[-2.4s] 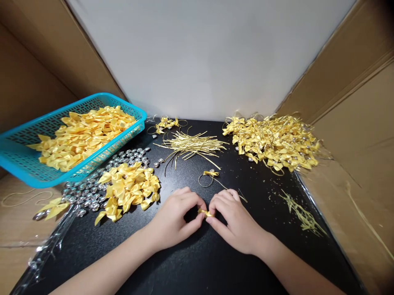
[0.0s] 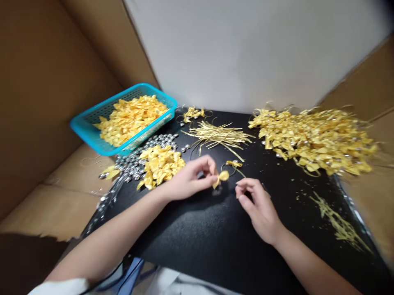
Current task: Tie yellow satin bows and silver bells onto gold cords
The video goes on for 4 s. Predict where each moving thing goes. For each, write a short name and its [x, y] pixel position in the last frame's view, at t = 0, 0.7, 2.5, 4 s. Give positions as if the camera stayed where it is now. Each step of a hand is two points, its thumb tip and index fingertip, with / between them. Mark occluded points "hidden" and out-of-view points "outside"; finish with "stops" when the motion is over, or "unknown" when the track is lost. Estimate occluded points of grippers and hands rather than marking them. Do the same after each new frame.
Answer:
yellow satin bow: hidden hidden [127, 108] [230, 195]
left hand: [221, 179]/[211, 177] [114, 133]/[111, 127] [138, 113]/[130, 117] [229, 197]/[230, 187]
right hand: [240, 196]/[238, 188] [235, 201]/[232, 199] [233, 198]/[232, 203] [237, 196]/[229, 200]

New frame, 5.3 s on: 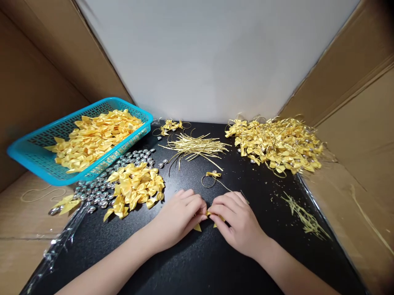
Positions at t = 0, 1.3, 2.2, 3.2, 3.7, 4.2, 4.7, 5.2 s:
yellow satin bow: [208, 213] [209, 237] [186, 187] hidden hidden hidden hidden hidden
yellow satin bow: [217, 224] [217, 224] [217, 224] [196, 226] [209, 211] [211, 213] [210, 218] [205, 227]
left hand: [205, 214]/[201, 218] [208, 233]/[200, 239] [181, 188]/[179, 198] [127, 164]/[121, 158] [208, 212]/[209, 211] [205, 213]/[207, 214] [205, 219]/[204, 220] [207, 225]/[202, 226]
right hand: [214, 214]/[210, 215] [212, 230]/[221, 238] [226, 207]/[220, 203] [198, 235]/[196, 233] [214, 209]/[213, 205] [213, 212]/[214, 216] [213, 219]/[214, 225] [211, 224]/[214, 234]

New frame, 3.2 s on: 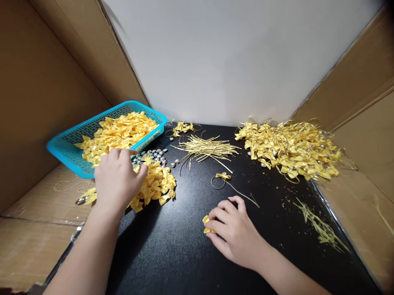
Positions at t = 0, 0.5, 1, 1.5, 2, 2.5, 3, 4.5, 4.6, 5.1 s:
yellow satin bow: [207, 224] [221, 210] [223, 212] [221, 217] [217, 226] [220, 217] [169, 178] hidden hidden hidden
yellow satin bow: hidden hidden hidden hidden hidden hidden [227, 212] [225, 219] [224, 219] [222, 222]
left hand: [145, 161]/[139, 156] [219, 211]/[220, 211] [216, 213]/[217, 213] [215, 218]/[215, 220] [217, 225]/[212, 225] [213, 215]/[204, 218] [181, 176]/[176, 171] [215, 219]/[215, 223] [214, 220]/[213, 223] [217, 224]/[212, 222]
right hand: [208, 233]/[206, 232] [225, 209]/[224, 205] [223, 212]/[224, 216] [223, 219]/[225, 225] [222, 224]/[225, 234] [230, 215]/[227, 216] [225, 214]/[224, 216] [220, 215]/[223, 214] [220, 215]/[223, 214] [220, 218]/[221, 218]

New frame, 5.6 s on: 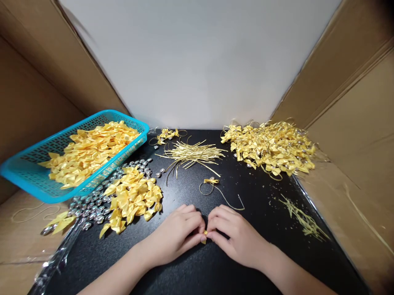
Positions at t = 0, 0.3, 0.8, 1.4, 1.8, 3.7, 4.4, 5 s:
yellow satin bow: [205, 236] [207, 232] [207, 228] [209, 232] [208, 245] hidden hidden hidden
bunch of yellow satin bows: hidden hidden hidden hidden hidden hidden [66, 112] [194, 188]
left hand: [206, 235]/[200, 238] [205, 234]/[201, 238] [205, 232]/[199, 236] [207, 235]/[200, 238] [208, 242]/[201, 246] [121, 151]/[132, 141] [75, 113]/[73, 112] [195, 182]/[193, 185]
right hand: [209, 234]/[210, 239] [209, 232]/[213, 234] [209, 229]/[213, 232] [210, 233]/[214, 238] [211, 238]/[218, 246] [209, 233]/[200, 226] [210, 231]/[202, 228] [221, 209]/[218, 201]

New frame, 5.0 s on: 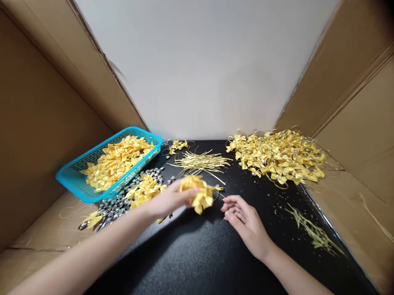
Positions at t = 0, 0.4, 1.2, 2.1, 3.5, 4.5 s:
bunch of yellow satin bows: [198, 193] [216, 220] [216, 230] [215, 244] stops
yellow satin bow: hidden hidden hidden hidden [215, 219] [218, 227]
left hand: [200, 188]/[199, 191] [220, 220]/[215, 224] [216, 235]/[213, 213] [217, 230]/[213, 218] [209, 220]/[212, 222] [216, 228]/[215, 232]
right hand: [224, 214]/[222, 207] [224, 222]/[227, 222] [229, 219]/[220, 225] [224, 209]/[224, 205] [222, 222]/[218, 226] [222, 230]/[229, 239]

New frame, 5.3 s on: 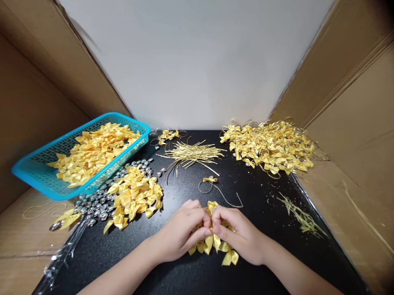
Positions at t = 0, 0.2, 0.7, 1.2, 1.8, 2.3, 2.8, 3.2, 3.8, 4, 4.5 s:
yellow satin bow: [211, 229] [209, 230] [207, 236] [209, 235] [207, 221] hidden hidden hidden hidden hidden hidden
yellow satin bow: hidden hidden hidden hidden hidden [214, 207] [215, 206] [213, 208] [206, 213] [206, 214] [207, 216]
left hand: [213, 230]/[206, 233] [209, 228]/[204, 234] [212, 234]/[197, 239] [212, 235]/[194, 239] [201, 220]/[186, 229] [83, 166]/[80, 160] [177, 182]/[177, 179] [213, 213]/[215, 203] [205, 211]/[207, 193] [207, 217]/[208, 205] [205, 219]/[212, 210]
right hand: [211, 226]/[220, 236] [208, 236]/[216, 239] [209, 237]/[220, 242] [211, 234]/[222, 239] [215, 222]/[215, 223] [218, 209]/[211, 202] [217, 203]/[215, 208] [216, 207]/[218, 209] [214, 213]/[211, 213] [212, 215]/[209, 211] [211, 221]/[211, 226]

